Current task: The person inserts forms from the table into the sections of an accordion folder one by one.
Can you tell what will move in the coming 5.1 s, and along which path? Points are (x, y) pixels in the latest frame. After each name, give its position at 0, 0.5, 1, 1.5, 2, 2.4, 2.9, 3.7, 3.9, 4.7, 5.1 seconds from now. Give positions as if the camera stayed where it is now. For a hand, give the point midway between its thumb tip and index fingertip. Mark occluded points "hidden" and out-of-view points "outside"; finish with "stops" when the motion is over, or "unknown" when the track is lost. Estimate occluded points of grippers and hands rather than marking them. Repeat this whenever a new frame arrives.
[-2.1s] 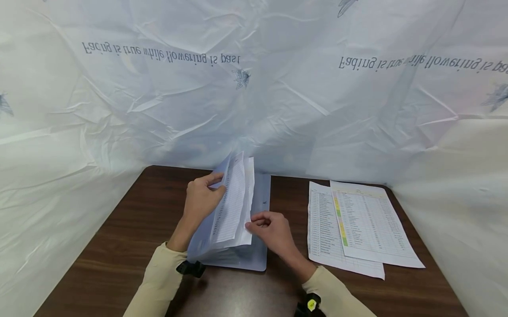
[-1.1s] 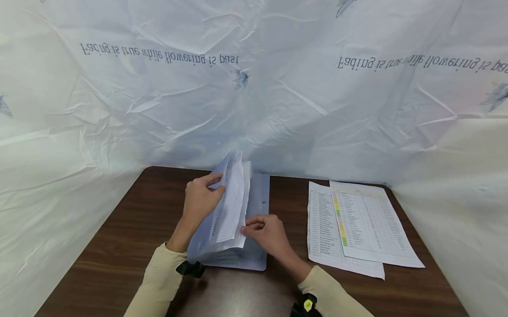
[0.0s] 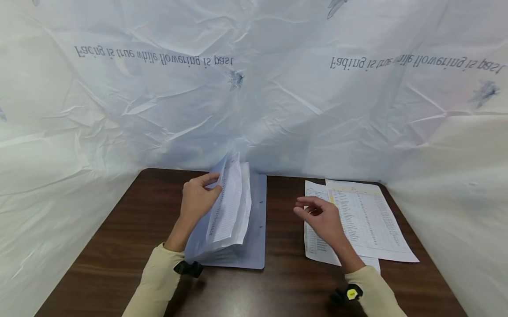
right hand: (299, 206) (342, 207) (381, 218) (402, 230) (406, 237) (404, 239) (404, 241) (410, 242) (411, 242) stops

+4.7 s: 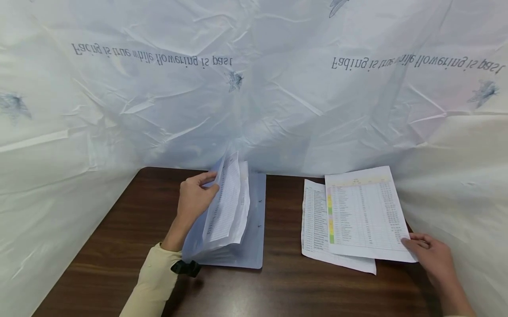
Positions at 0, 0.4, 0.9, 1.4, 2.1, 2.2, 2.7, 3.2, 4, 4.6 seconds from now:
translucent blue accordion folder: (217, 215) (218, 220) (220, 227) (218, 222) (218, 224) (218, 224) (215, 218) (213, 213) (216, 224) (215, 219)
form with yellow and green highlights: (364, 214) (366, 213) (358, 210) (349, 203) (322, 205) (318, 205) (301, 203) (288, 201) (277, 206) (268, 204)
left hand: (217, 179) (216, 183) (216, 190) (216, 184) (216, 186) (216, 186) (214, 182) (214, 177) (214, 186) (213, 181)
right hand: (412, 239) (412, 242) (405, 237) (391, 233) (364, 234) (361, 234) (342, 231) (328, 226) (318, 229) (306, 229)

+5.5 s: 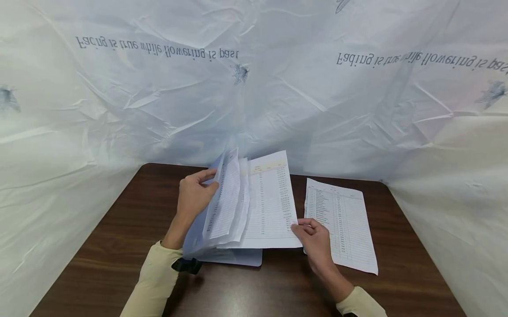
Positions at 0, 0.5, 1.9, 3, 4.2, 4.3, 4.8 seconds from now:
form with yellow and green highlights: (263, 202) (259, 201) (252, 202) stops
right hand: (295, 226) (285, 225) (266, 225) (249, 228) (300, 218) (309, 219) (349, 225)

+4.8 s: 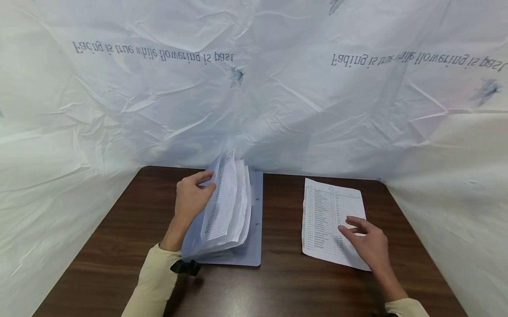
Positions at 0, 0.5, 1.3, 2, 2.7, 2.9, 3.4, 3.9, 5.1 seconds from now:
white printed form: (337, 223) (337, 223) (337, 223) (337, 224) (337, 224) (336, 225) (336, 220) (333, 213) (298, 207)
right hand: (347, 224) (369, 235) (373, 243) (374, 244) (375, 246) (375, 247) (375, 245) (372, 241) (333, 232)

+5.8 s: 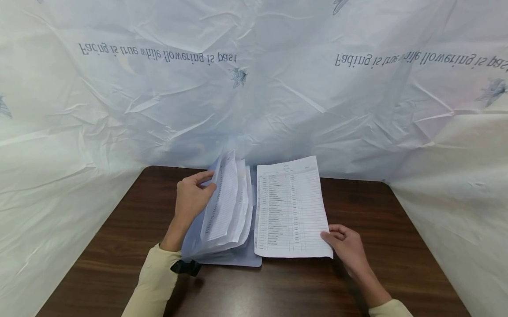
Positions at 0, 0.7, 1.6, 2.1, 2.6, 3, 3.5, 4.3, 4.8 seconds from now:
white printed form: (291, 210) (283, 210) (272, 209) (270, 211) (266, 210) (262, 210) (259, 210) (254, 211) (252, 211)
right hand: (326, 233) (319, 231) (304, 229) (302, 231) (298, 231) (291, 231) (283, 228) (268, 228) (260, 229)

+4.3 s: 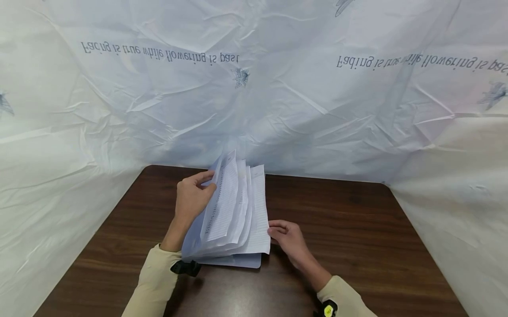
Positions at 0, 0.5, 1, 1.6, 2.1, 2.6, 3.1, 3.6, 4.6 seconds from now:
translucent blue accordion folder: (216, 215) (216, 215) (217, 215) (216, 215) (217, 215) (218, 216) (219, 216) (221, 217) (224, 223)
left hand: (213, 178) (213, 178) (214, 178) (214, 179) (214, 179) (216, 179) (218, 181) (223, 183) (238, 194)
right hand: (268, 229) (260, 230) (255, 229) (251, 230) (256, 229) (262, 226) (260, 235) (259, 239) (258, 242)

